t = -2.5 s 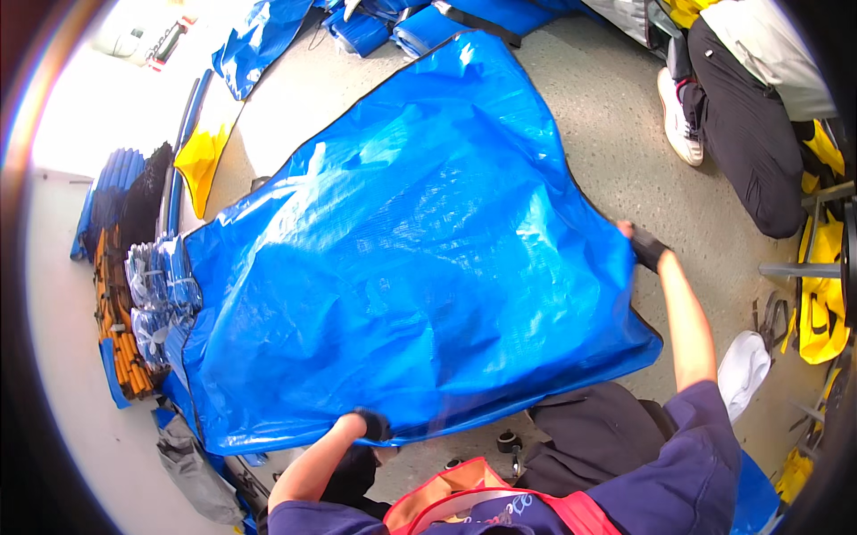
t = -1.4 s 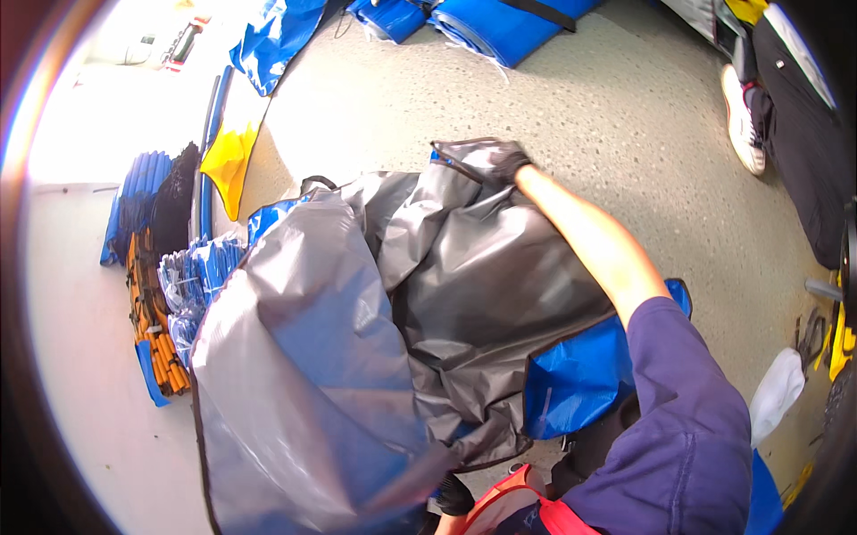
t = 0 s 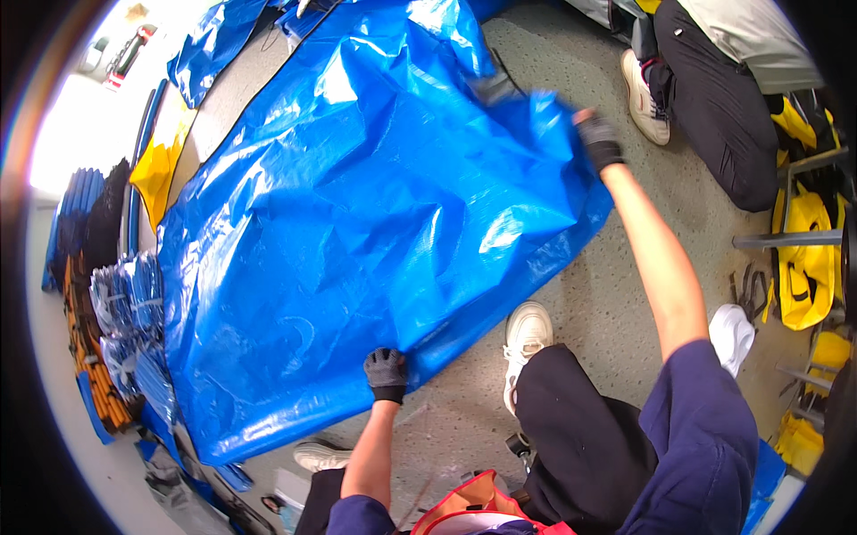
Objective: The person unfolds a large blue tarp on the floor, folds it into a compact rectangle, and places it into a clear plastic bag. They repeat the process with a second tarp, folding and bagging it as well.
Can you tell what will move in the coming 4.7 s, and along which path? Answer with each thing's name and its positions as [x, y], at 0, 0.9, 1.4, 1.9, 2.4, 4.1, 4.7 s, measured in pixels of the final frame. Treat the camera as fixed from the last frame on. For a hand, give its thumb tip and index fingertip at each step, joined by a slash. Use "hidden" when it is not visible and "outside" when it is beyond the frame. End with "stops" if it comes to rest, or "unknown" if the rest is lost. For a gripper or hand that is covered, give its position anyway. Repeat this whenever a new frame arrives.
large blue tarp with silver lining: [368, 227] [369, 256] [283, 328] [316, 315] [358, 287] [358, 291] [338, 304]
left hand: [401, 360]/[397, 359] [280, 418]/[269, 406] [227, 469]/[227, 467] [231, 457]/[220, 455] [367, 397]/[343, 365] [440, 355]/[409, 325] [462, 395]/[450, 376]
right hand: [577, 113]/[578, 121] [594, 256]/[586, 263] [560, 261]/[605, 236] [545, 278]/[567, 258] [553, 256]/[531, 203] [491, 373]/[473, 364] [419, 135]/[432, 120]

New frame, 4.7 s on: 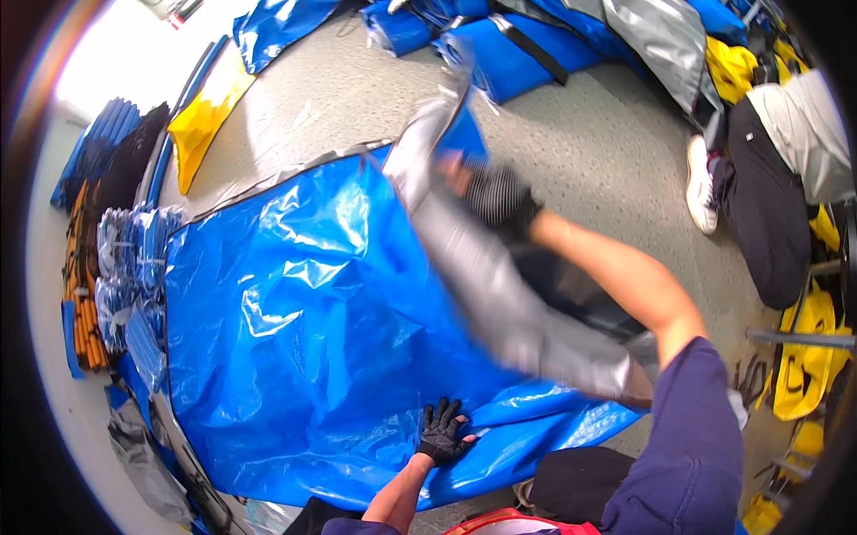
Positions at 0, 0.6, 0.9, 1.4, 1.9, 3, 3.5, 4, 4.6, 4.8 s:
large blue tarp with silver lining: [375, 328] [391, 309] [441, 284] [486, 297] [512, 317] [414, 386] [365, 361] [414, 353] [490, 344] [483, 356]
left hand: [473, 438]/[465, 417] [456, 370]/[437, 339] [464, 324]/[438, 290] [499, 368]/[482, 332] [484, 362]/[474, 326] [263, 470]/[260, 473] [251, 471]/[254, 459] [255, 475]/[260, 474] [488, 445]/[484, 413] [480, 451]/[474, 418]
right hand: [504, 179]/[514, 165] [632, 261]/[643, 156] [651, 225]/[672, 200] [669, 342]/[673, 321] [707, 370]/[701, 364] [671, 405]/[665, 395] [678, 372]/[671, 377] [673, 392]/[671, 390] [707, 354]/[707, 350] [697, 349]/[704, 349]

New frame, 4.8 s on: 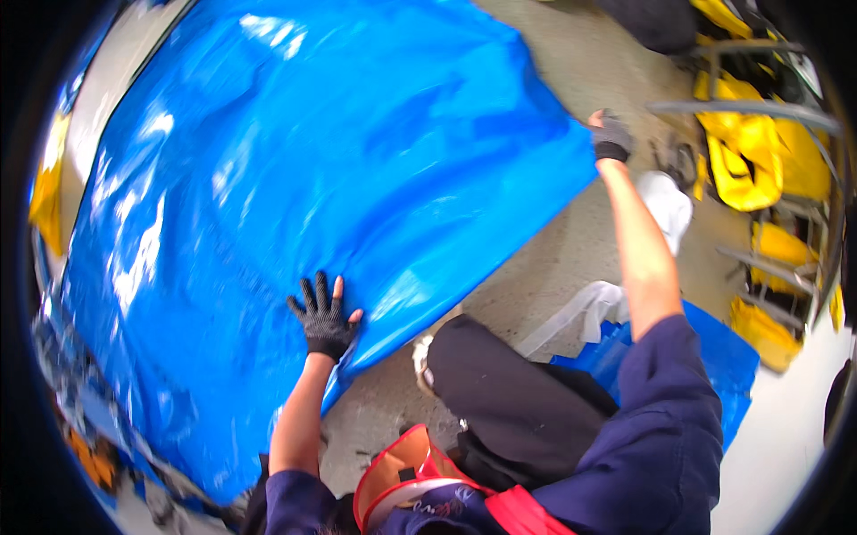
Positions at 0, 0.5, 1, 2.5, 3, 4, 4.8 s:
large blue tarp with silver lining: [301, 207] [230, 247] [187, 327] [255, 203] [261, 205] [182, 259] [289, 209]
left hand: [364, 320]/[337, 284] [280, 442]/[264, 416] [160, 440]/[155, 448] [128, 259]/[125, 260] [129, 241]/[124, 235] [160, 448]/[158, 444] [245, 290]/[208, 281]
right hand: [585, 118]/[596, 119] [506, 205]/[482, 199] [518, 64]/[557, 41] [322, 19]/[329, 7] [311, 19]/[313, 7] [451, 95]/[439, 87] [403, 223]/[387, 201]

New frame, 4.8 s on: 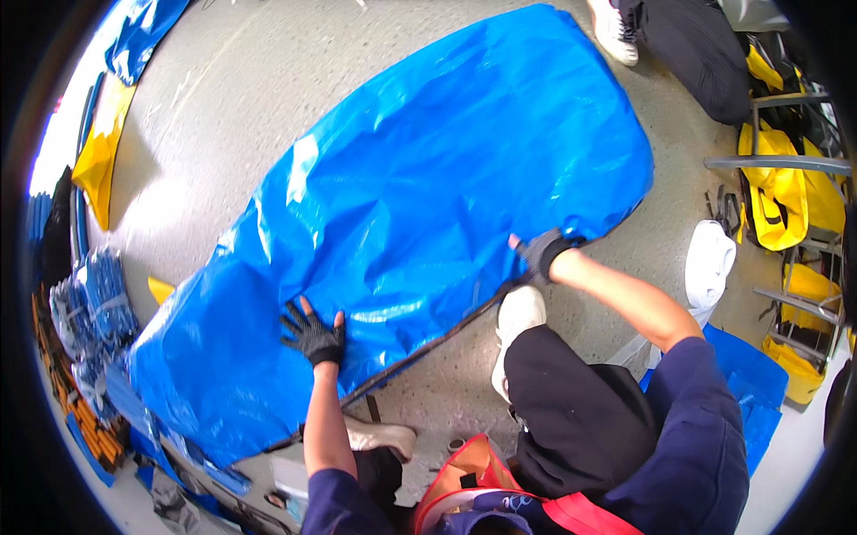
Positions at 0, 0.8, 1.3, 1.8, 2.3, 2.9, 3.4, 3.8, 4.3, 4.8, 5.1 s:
large blue tarp with silver lining: [402, 241] [440, 188] [466, 166] [429, 200] [313, 299] [260, 334] [281, 337] [294, 344] [306, 316] [340, 364] [354, 343]
left hand: [341, 315]/[299, 299] [324, 324]/[288, 314] [440, 251]/[409, 225] [453, 251]/[422, 227] [253, 282]/[235, 266] [148, 375]/[161, 373] [194, 310]/[177, 294] [250, 418]/[232, 399] [327, 412]/[314, 392] [344, 372]/[348, 336] [352, 397]/[362, 374]
right hand: [512, 267]/[498, 245] [515, 68]/[534, 49] [593, 132]/[601, 114] [529, 64]/[532, 44] [467, 197]/[451, 169] [324, 183]/[319, 149] [317, 187]/[312, 150] [300, 246]/[283, 209] [417, 337]/[393, 332] [472, 401]/[460, 400] [409, 246]/[409, 232]

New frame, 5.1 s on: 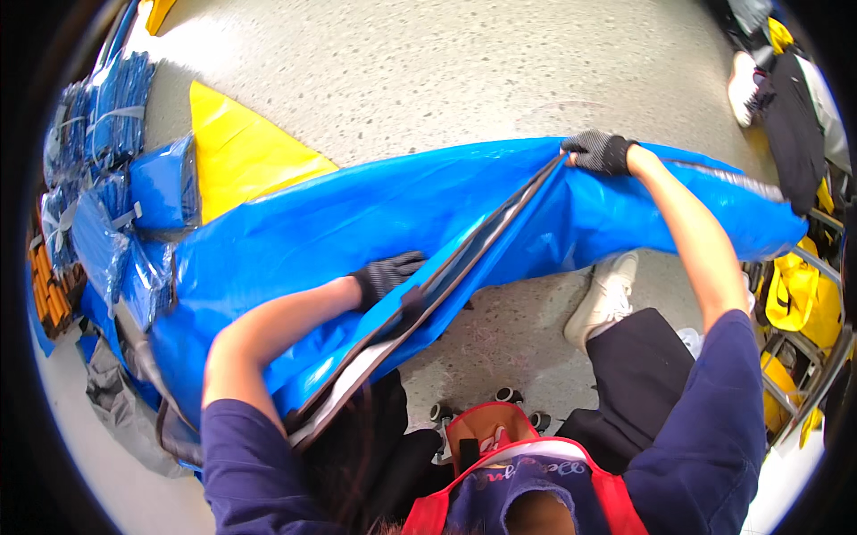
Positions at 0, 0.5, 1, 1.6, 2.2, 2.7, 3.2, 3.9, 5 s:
large blue tarp with silver lining: [449, 241] [383, 249] [388, 236] [398, 240] [427, 235] [436, 254] [477, 234] [582, 200] [622, 184]
left hand: [408, 305]/[427, 281] [211, 365]/[210, 363] [214, 294]/[196, 292] [257, 255]/[252, 239] [266, 240]/[258, 239] [280, 256]/[255, 243] [316, 253]/[288, 231] [560, 263]/[545, 217] [597, 206]/[593, 171]
right hand: [568, 164]/[560, 152] [549, 146]/[557, 140] [548, 146]/[559, 138] [541, 165]/[559, 145] [531, 154]/[545, 147] [540, 158]/[556, 154] [521, 161]/[534, 151] [595, 165]/[590, 143] [700, 151]/[711, 143]

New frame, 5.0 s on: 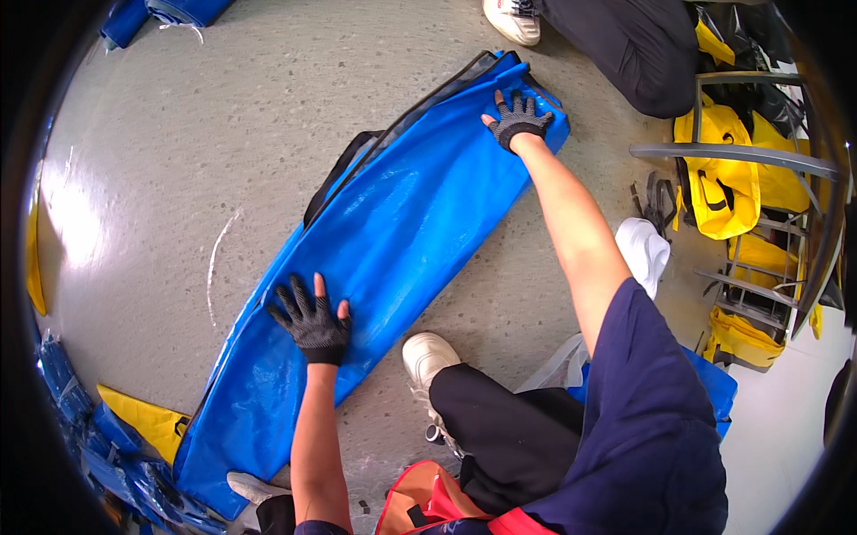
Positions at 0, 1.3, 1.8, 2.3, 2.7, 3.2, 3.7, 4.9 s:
large blue tarp with silver lining: [368, 254] [347, 311] [306, 344] [234, 470] [234, 481] [248, 433] [241, 434] [236, 463]
left hand: [345, 303]/[316, 276] [360, 319]/[323, 296] [315, 297]/[273, 276] [176, 497]/[195, 478] outside/[194, 509] [216, 481]/[204, 477] [211, 463]/[197, 458] [248, 474]/[229, 454]
right hand: [485, 115]/[502, 90] [499, 202]/[502, 198] [519, 266]/[497, 220] [291, 485]/[272, 484] [283, 465]/[267, 469] [282, 397]/[261, 363] [261, 425]/[229, 406] [229, 455]/[229, 464]

